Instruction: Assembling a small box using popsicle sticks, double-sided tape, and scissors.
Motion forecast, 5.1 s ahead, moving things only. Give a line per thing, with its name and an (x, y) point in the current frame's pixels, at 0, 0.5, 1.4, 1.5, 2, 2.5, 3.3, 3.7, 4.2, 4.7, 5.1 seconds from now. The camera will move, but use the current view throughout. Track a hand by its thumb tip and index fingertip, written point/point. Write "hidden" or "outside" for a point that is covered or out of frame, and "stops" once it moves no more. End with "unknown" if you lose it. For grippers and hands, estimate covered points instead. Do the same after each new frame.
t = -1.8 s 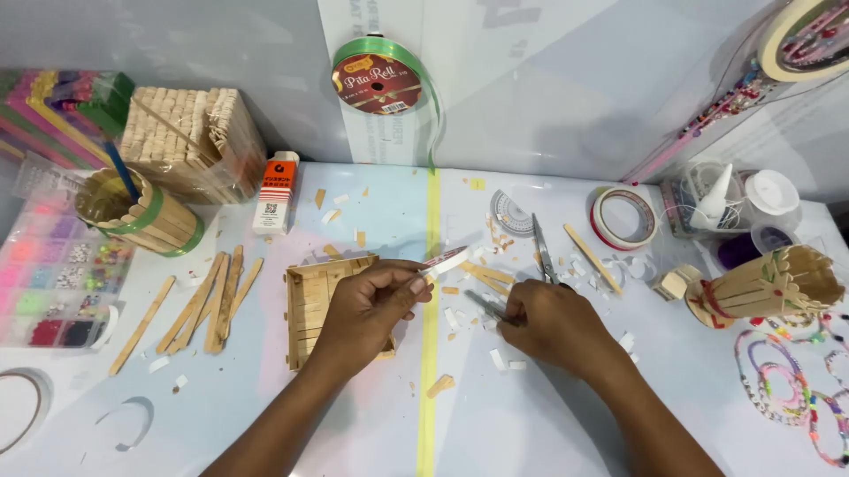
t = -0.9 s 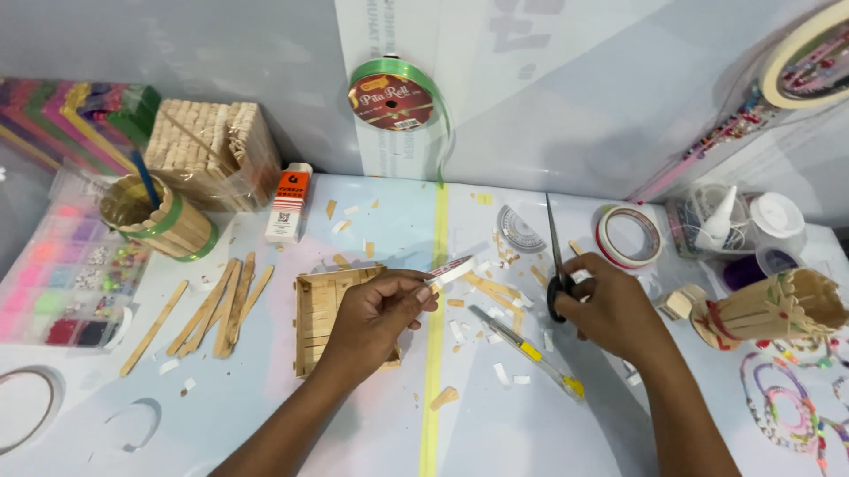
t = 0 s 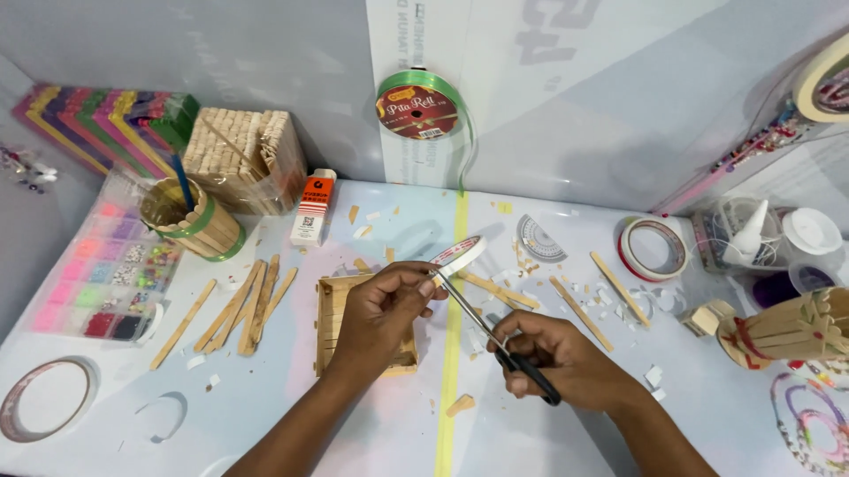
white double-sided tape roll: (458, 256) (475, 269) (475, 271) (475, 270) (470, 268) (473, 265) (458, 265) (461, 276) (457, 287) (481, 233) (485, 237)
black-handled scissors: (494, 337) (486, 333) (482, 330) (482, 330) (480, 329) (489, 330) (589, 270) (578, 282) stops
small popsicle stick piece: (430, 282) (445, 296) (447, 299) (447, 299) (445, 298) (456, 307) (443, 302) (443, 309) (432, 299) (426, 274) (457, 304)
left hand: (428, 287)/(440, 288) (445, 301)/(453, 302) (449, 304)/(457, 307) (448, 302)/(456, 306) (447, 301)/(455, 306) (454, 311)/(459, 315) (438, 306)/(444, 310) (439, 312)/(443, 316) (431, 301)/(434, 308) (420, 277)/(425, 274) (452, 301)/(453, 299)
right hand: (505, 382)/(492, 355) (493, 373)/(483, 347) (485, 372)/(477, 343) (484, 370)/(476, 343) (483, 370)/(476, 343) (495, 375)/(483, 343) (580, 298)/(602, 279) (584, 295)/(590, 284) (481, 303)/(461, 285) (463, 247)/(466, 235) (462, 307)/(455, 300)

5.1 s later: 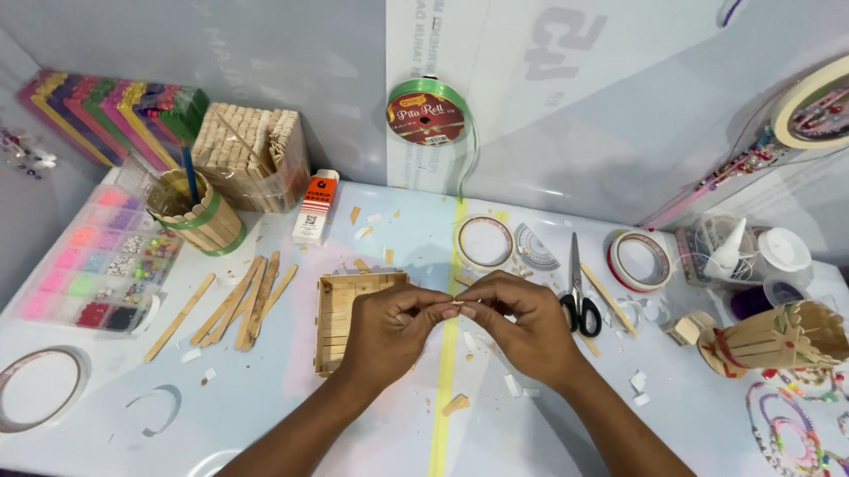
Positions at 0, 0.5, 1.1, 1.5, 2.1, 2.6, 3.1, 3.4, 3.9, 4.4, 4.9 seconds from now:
yellow utility knife: (545, 367) (545, 367) (545, 367) (545, 367) (545, 367) (545, 367) (545, 367) (545, 367) (545, 367) (523, 346) (510, 333)
small popsicle stick piece: (458, 303) (461, 302) (460, 312) (457, 304) (451, 310) (455, 308) (455, 305) (460, 320) (456, 313) (446, 295) (425, 281)
left hand: (453, 300)/(454, 299) (451, 304)/(438, 313) (457, 313)/(457, 323) (454, 307)/(457, 310) (452, 309)/(455, 317) (452, 308)/(456, 313) (452, 307)/(457, 314) (458, 316)/(452, 325) (443, 303)/(442, 285) (440, 298)/(442, 286) (424, 286)/(427, 268)
right hand: (463, 306)/(456, 300) (478, 304)/(476, 310) (465, 316)/(462, 315) (465, 314)/(462, 305) (462, 320)/(449, 294) (461, 320)/(461, 311) (465, 316)/(463, 324) (460, 324)/(472, 341) (468, 322)/(476, 338) (482, 299)/(488, 293) (505, 345)/(513, 337)

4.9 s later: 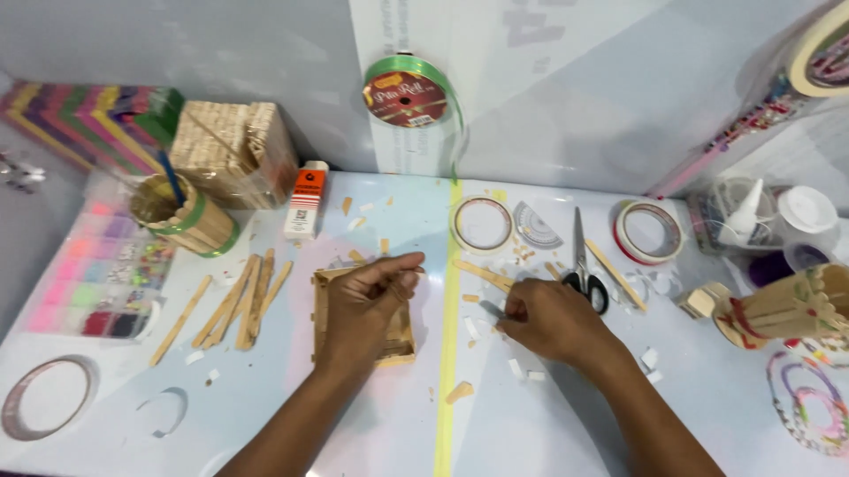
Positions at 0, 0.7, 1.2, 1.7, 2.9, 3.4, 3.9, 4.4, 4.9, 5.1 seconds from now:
yellow utility knife: (504, 319) (461, 291) (464, 294) (471, 294) (468, 290) stops
small popsicle stick piece: (417, 270) (442, 282) (443, 289) (445, 292) (446, 288) (446, 286) (439, 290) (443, 289) (428, 281) (435, 282)
left hand: (415, 276)/(418, 257) (434, 287)/(427, 260) (447, 298)/(436, 274) (445, 301)/(436, 277) (445, 300)/(449, 288) (443, 298)/(447, 289) (447, 299)/(447, 279) (436, 295)/(448, 277) (425, 283)/(439, 271) (433, 295)/(430, 253)
right hand: (505, 329)/(515, 321) (455, 302)/(457, 280) (460, 300)/(451, 283) (464, 299)/(454, 282) (469, 301)/(455, 285) (468, 300)/(457, 281) (465, 302)/(455, 283) (470, 294)/(462, 284) (467, 296)/(457, 287) (476, 291)/(465, 280)

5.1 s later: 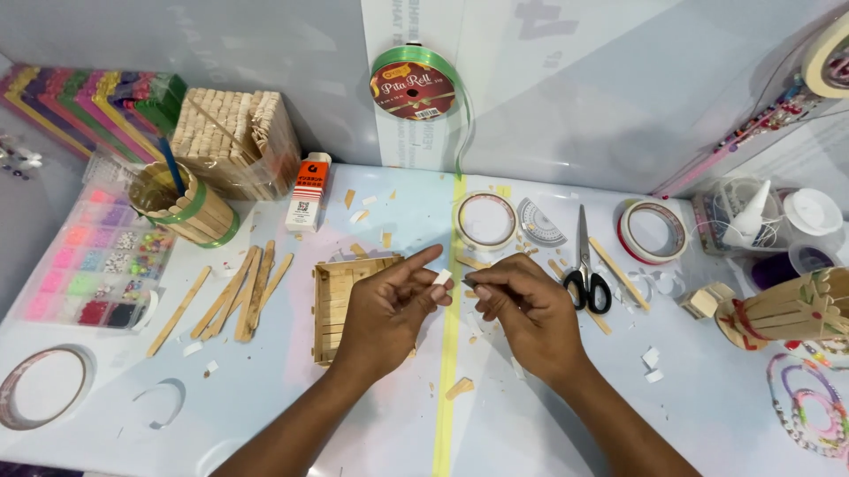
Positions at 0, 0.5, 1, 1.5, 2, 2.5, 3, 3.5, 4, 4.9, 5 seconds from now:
yellow utility knife: (472, 284) (487, 303) (480, 301) (473, 296) (466, 291) (462, 293) (462, 295) (463, 296) (464, 297) (470, 304) (470, 304)
small popsicle stick piece: (442, 278) (457, 287) (456, 295) (457, 293) (452, 286) (446, 293) stops
left hand: (440, 291)/(438, 249) (446, 301)/(444, 249) (447, 306)/(451, 258) (454, 306)/(460, 272) (449, 291)/(453, 288) stops
right hand: (484, 288)/(473, 277) (465, 294)/(457, 272) (473, 291)/(457, 284) (479, 288)/(460, 284) (476, 300)/(463, 281) (462, 308)/(455, 290) (461, 311)/(457, 293) stops

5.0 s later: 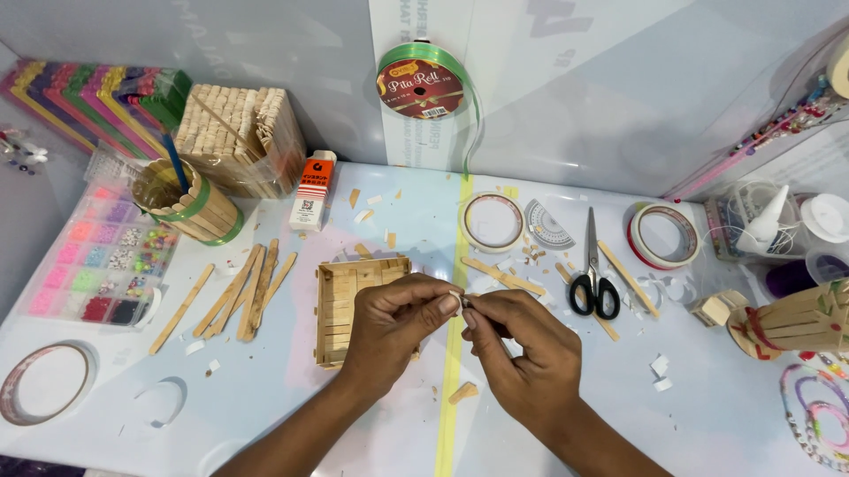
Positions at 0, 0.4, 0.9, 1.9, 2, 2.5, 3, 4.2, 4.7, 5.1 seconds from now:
yellow utility knife: (478, 311) (478, 311) (480, 312) (479, 310) (479, 310) (477, 306) (479, 310) hidden hidden (533, 325)
small popsicle stick piece: (456, 301) (456, 298) (456, 294) (457, 294) (457, 294) (461, 297) (462, 304) (465, 321) (469, 322) (524, 279)
left hand: (454, 300)/(463, 295) (456, 301)/(462, 295) (457, 302)/(459, 291) (455, 300)/(461, 288) (456, 301)/(460, 288) (460, 302)/(462, 294) (462, 306)/(460, 284) (463, 317)/(458, 314) (471, 313)/(465, 310) (465, 307)/(461, 303)
right hand: (470, 318)/(469, 301) (469, 316)/(468, 302) (471, 314)/(469, 301) (473, 312)/(466, 301) (471, 313)/(466, 301) (477, 307)/(473, 298) (480, 309)/(476, 303) (474, 320)/(466, 296) (479, 317)/(477, 310) (537, 286)/(537, 279)

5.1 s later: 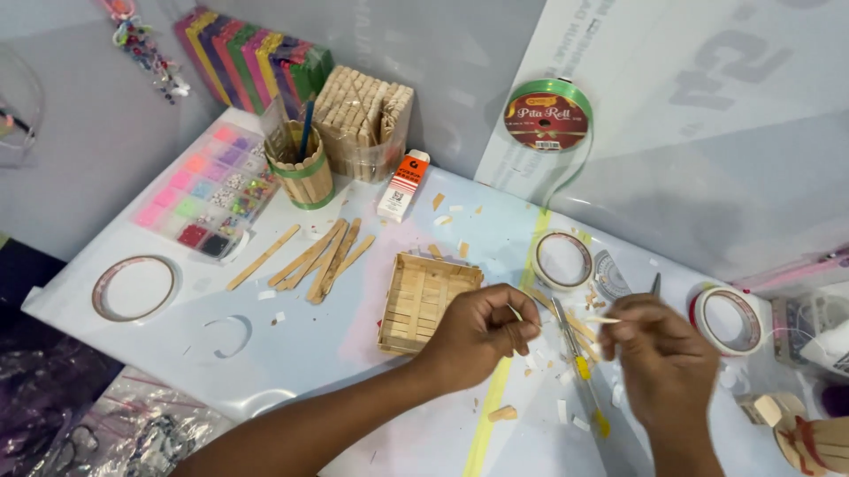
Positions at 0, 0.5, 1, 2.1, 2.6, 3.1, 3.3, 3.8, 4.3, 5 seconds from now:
small popsicle stick piece: (604, 319) (605, 299) (568, 322) (560, 327) (576, 318) (561, 315) (545, 312) (475, 271) (462, 275) (463, 276)
square popsicle stick box: (428, 303) (428, 303) (428, 303) (428, 303) (428, 303) (431, 312) (451, 319) (442, 318) stops
left hand: (536, 330)/(533, 325) (561, 392)/(551, 385) (541, 325)/(545, 319) (539, 322)/(550, 328) (521, 303)/(530, 305) (440, 267)/(452, 274) (445, 275)/(451, 269) (441, 276)/(442, 285) (444, 276)/(446, 283) (445, 278)/(449, 282)
right hand: (615, 330)/(618, 323) (622, 308)/(624, 304) (587, 330)/(590, 324) (579, 336)/(588, 329) (592, 327)/(593, 326) (578, 320)/(574, 317) (563, 313)/(560, 310) (487, 269)/(485, 266) (476, 272)/(471, 271) (473, 272)/(470, 272)

